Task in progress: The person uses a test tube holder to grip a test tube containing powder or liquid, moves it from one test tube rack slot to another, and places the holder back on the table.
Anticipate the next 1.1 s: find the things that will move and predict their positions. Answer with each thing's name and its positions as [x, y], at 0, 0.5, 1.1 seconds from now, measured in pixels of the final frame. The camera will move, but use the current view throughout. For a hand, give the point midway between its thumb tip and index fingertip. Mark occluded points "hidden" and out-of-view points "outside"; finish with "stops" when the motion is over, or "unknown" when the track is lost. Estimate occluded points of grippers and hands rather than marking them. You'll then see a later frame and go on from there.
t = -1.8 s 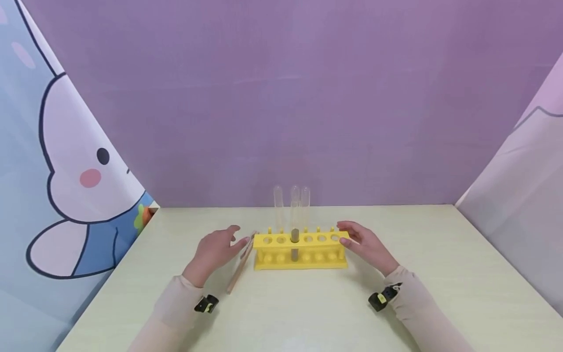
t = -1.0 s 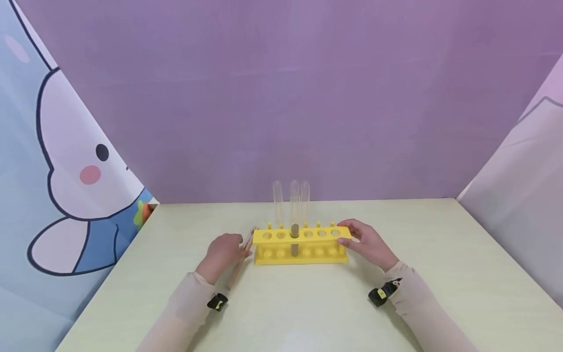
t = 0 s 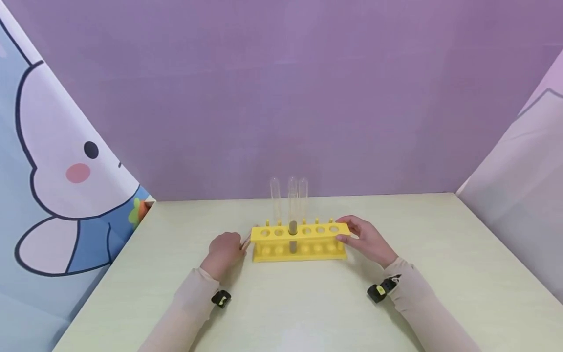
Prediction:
wooden test tube holder: [243, 246] [242, 242] [241, 229]
left hand: [239, 253] [238, 249] [231, 231]

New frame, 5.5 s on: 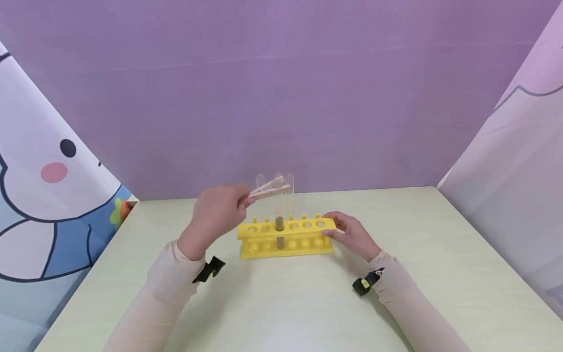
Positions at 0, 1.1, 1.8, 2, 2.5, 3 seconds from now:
wooden test tube holder: [258, 194] [259, 200] [261, 207] stops
left hand: [245, 206] [248, 213] [249, 219] stops

